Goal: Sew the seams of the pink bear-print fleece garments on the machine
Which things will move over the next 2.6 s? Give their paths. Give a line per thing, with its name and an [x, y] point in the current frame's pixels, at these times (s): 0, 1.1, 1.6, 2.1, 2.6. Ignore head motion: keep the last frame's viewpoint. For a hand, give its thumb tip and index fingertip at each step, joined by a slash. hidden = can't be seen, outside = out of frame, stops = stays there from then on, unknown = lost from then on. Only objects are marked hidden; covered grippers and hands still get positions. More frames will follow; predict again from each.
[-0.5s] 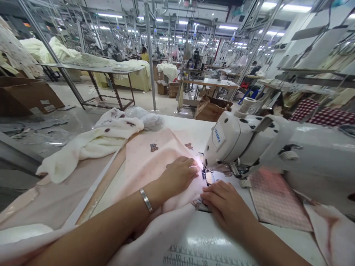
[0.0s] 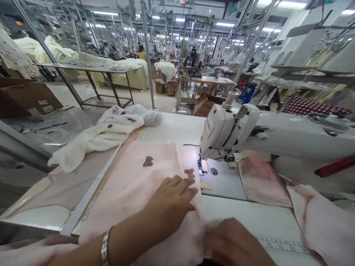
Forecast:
pink bear-print fleece garment: [150, 199] [149, 233] [169, 249] outside [160, 237]
left hand: [192, 205]/[196, 193] outside [167, 199]/[166, 190] unknown
right hand: [211, 247]/[203, 244] [204, 214]/[199, 223] [198, 210]/[206, 216] [224, 199]/[219, 183] outside/[213, 205]

